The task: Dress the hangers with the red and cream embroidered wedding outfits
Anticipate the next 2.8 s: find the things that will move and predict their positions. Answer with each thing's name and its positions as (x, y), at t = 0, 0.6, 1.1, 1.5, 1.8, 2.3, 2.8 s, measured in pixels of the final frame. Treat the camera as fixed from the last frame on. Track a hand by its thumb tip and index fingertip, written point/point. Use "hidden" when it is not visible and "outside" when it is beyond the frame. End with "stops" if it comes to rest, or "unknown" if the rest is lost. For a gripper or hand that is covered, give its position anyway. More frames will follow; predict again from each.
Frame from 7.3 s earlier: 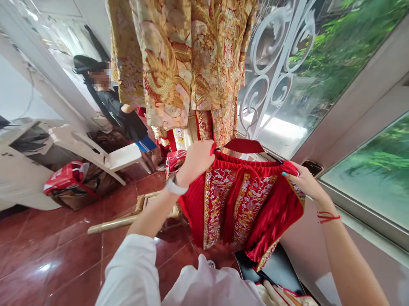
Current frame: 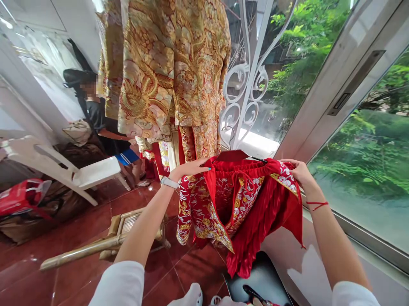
red embroidered jacket: (224, 200) (230, 190) (204, 188) (218, 192) (219, 191) (217, 190) (215, 196)
red embroidered pleated skirt: (242, 204) (225, 206) (218, 208) (210, 221) stops
dark red wooden hanger: (233, 156) (223, 154) stops
left hand: (210, 169)/(211, 158) (208, 175)/(212, 160) (252, 199)/(256, 190) (226, 193)/(228, 185) (204, 181)/(201, 167) (210, 182)/(206, 165) (181, 177)/(179, 167)
right hand: (277, 171)/(278, 163) (263, 209)/(259, 192) (256, 211)/(251, 199) (227, 216)/(231, 198) (221, 210)/(226, 191) (228, 183)/(242, 168) (253, 176)/(258, 165)

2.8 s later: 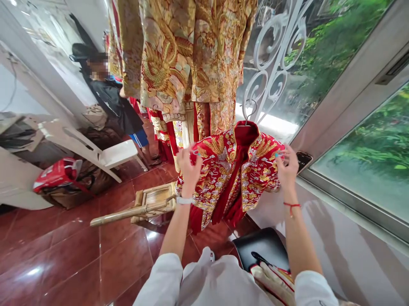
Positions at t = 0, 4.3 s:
left hand: (200, 152)/(198, 143) (223, 230)/(221, 228)
right hand: (273, 154)/(278, 143) (232, 246)/(233, 242)

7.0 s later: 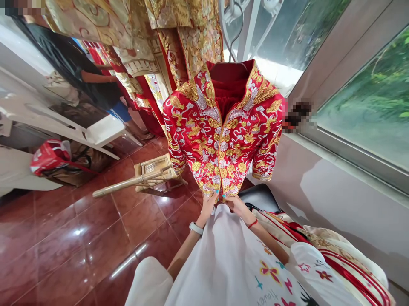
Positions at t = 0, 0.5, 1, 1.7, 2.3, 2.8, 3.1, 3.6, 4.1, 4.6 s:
left hand: (218, 191)/(215, 185) (219, 192)/(217, 184) (219, 191)/(217, 184) (222, 191)/(218, 183) (223, 188)/(220, 181) (224, 186)/(221, 182) (222, 186)/(221, 184) (220, 190)/(217, 184) (225, 193)/(222, 186) (220, 192)/(218, 189)
right hand: (223, 199)/(222, 190) (222, 199)/(222, 195) (221, 199)/(222, 193) (223, 197)/(223, 190) (223, 190)/(224, 189) unknown

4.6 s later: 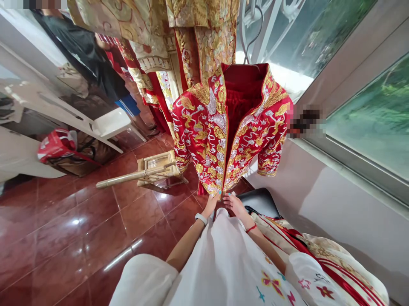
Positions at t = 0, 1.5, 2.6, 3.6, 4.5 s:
red embroidered jacket: (231, 132) (228, 131) (230, 127) (231, 111) (231, 103)
right hand: (227, 195)/(226, 196) (224, 180)/(229, 183) (223, 172)/(231, 178) (237, 103)/(244, 110) unknown

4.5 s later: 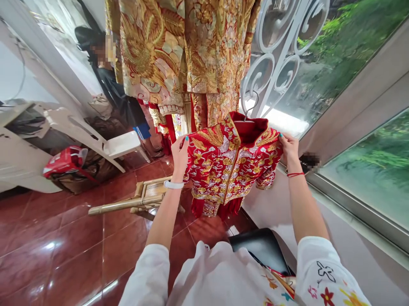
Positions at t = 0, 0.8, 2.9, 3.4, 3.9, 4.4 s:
red embroidered jacket: (233, 162) (231, 168) (232, 176) stops
light wooden hanger with black arms: hidden hidden (257, 234) (257, 143) (242, 126) (242, 133)
left hand: (184, 136)/(189, 138) (240, 170)/(251, 161) (204, 246)/(203, 229) (195, 158)/(196, 158) (185, 144)/(186, 145) (192, 155)/(194, 155)

